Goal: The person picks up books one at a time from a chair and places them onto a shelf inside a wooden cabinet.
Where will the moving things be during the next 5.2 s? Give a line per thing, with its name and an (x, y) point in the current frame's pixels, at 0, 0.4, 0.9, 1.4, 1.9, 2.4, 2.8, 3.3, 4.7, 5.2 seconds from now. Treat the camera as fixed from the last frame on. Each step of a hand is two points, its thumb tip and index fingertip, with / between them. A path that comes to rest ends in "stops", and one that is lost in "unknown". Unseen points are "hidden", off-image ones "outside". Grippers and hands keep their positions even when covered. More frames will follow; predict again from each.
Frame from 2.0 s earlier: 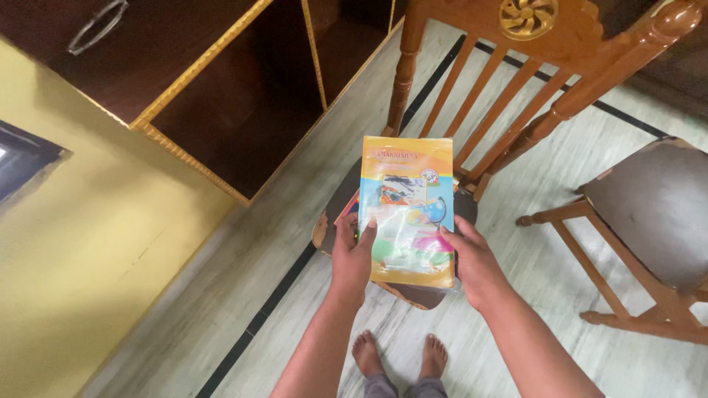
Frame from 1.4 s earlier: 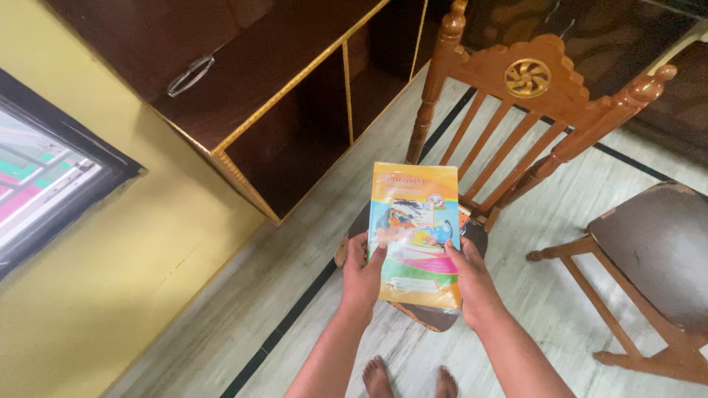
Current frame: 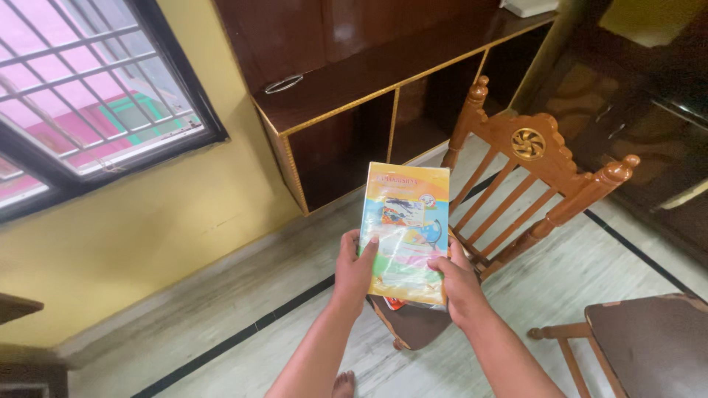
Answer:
yellow-orange notebook with globe picture: (405, 234) (385, 254) (344, 282) (285, 316) (228, 341) (185, 352) (163, 356) (151, 370) outside outside
left hand: (375, 239)/(369, 235) (351, 262)/(346, 257) (309, 299)/(305, 291) (249, 340)/(244, 332) (184, 381)/(181, 369) outside/(136, 395) outside outside outside outside
right hand: (431, 262)/(433, 234) (413, 280)/(413, 247) (375, 310)/(373, 274) (319, 347)/(316, 304) (268, 365)/(266, 319) (234, 368)/(225, 322) (220, 363)/(203, 319) (216, 364)/(189, 323) outside outside

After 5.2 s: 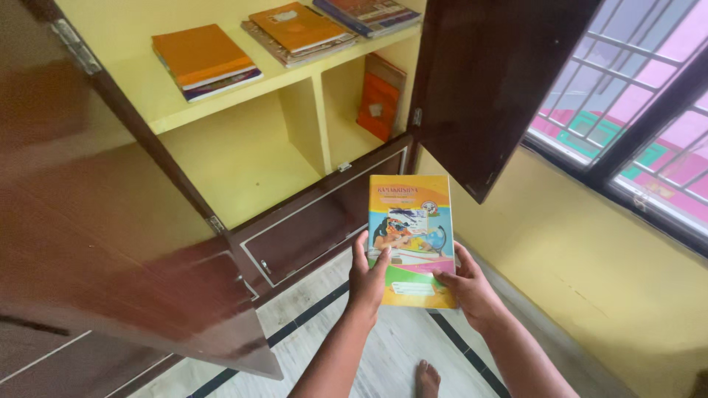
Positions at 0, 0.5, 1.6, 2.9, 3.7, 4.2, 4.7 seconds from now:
yellow-orange notebook with globe picture: (412, 240) (409, 217) (408, 172) (383, 130) (388, 118) (367, 111) (360, 100)
left hand: (388, 250)/(370, 231) (388, 225)/(372, 215) (393, 178)/(378, 175) (371, 120)/(362, 122) (375, 108)/(368, 113) (356, 100)/(348, 104) (348, 90)/(343, 92)
right hand: (434, 270)/(438, 242) (431, 241)/(432, 220) (430, 189)/(427, 174) (398, 151)/(403, 140) (396, 129)/(401, 121) (367, 129)/(378, 115) (354, 120)/(365, 105)

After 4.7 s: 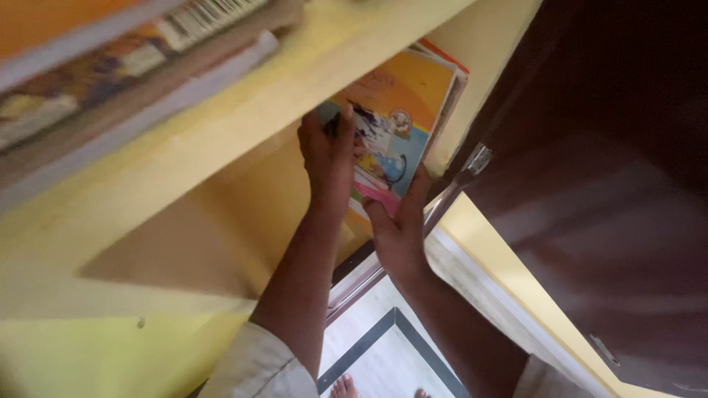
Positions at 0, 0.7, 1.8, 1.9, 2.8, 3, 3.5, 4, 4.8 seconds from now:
yellow-orange notebook with globe picture: (385, 139) (363, 124) (363, 117) (363, 117) (367, 116) (366, 120) (374, 142) (377, 138) (384, 134)
left hand: (350, 108)/(335, 106) (343, 105)/(312, 91) (334, 98)/(302, 85) (335, 101)/(305, 86) (332, 115)/(306, 93) (336, 121)/(309, 98) (352, 141)/(321, 114) (360, 142)/(326, 115) (374, 178)/(343, 158)
right hand: (370, 202)/(403, 156) (356, 186)/(408, 144) (334, 178)/(380, 144) (332, 178)/(380, 145) (357, 161)/(383, 127) (361, 162)/(382, 130) (376, 179)/(391, 150) (378, 189)/(393, 156) (383, 216)/(407, 169)

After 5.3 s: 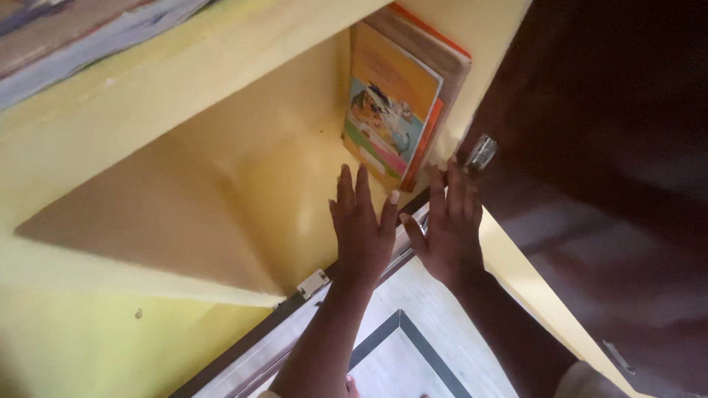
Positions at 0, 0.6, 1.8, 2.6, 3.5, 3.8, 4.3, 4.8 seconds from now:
left hand: (396, 196)/(362, 163) (406, 210)/(370, 174) (437, 236)/(388, 190) (451, 250)/(394, 196) (432, 294)/(362, 241) (415, 311)/(340, 256) (396, 370)/(328, 296) outside/(347, 329)
right hand: (404, 218)/(437, 169) (417, 227)/(452, 171) (462, 233)/(508, 163) (495, 244)/(539, 157) (513, 290)/(561, 180) (502, 313)/(551, 203) (489, 383)/(568, 266) outside/(632, 299)

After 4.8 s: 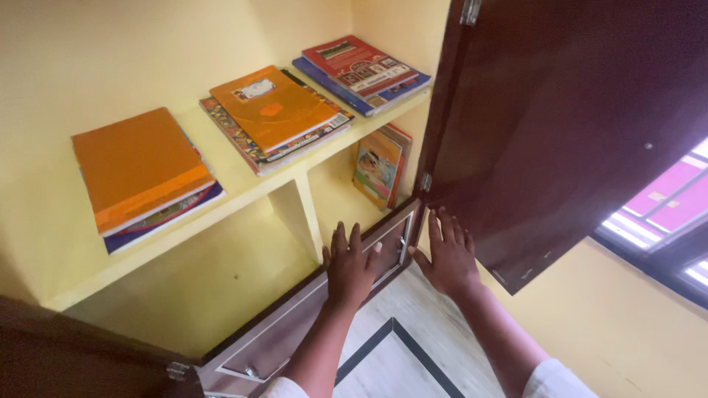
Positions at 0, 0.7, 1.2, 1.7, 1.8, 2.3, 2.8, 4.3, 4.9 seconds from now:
left hand: (378, 247)/(355, 224) (421, 277)/(393, 251) (452, 324)/(417, 295) (463, 354)/(426, 324) (464, 359)/(427, 327) outside/(426, 362) outside outside outside
right hand: (411, 249)/(435, 209) (464, 282)/(486, 236) (500, 333)/(520, 278) (509, 362)/(529, 303) (509, 366)/(531, 307) outside/(544, 352) outside outside outside

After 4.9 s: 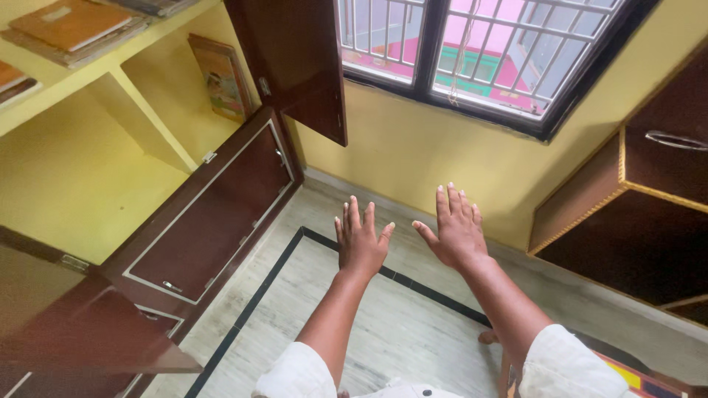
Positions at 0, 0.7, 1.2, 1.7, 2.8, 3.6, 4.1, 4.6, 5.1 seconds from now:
left hand: (391, 226)/(369, 203) (387, 242)/(372, 213) (405, 252)/(395, 223) (431, 269)/(423, 238) (539, 332)/(537, 291) (581, 322)/(594, 292) (606, 335)/(620, 310) (605, 343)/(620, 321) (589, 349)/(608, 327)
right hand: (416, 225)/(442, 187) (411, 242)/(445, 210) (437, 265)/(478, 243) (464, 288)/(511, 268) (579, 378)/(643, 379) (617, 381)/outside outside outside outside

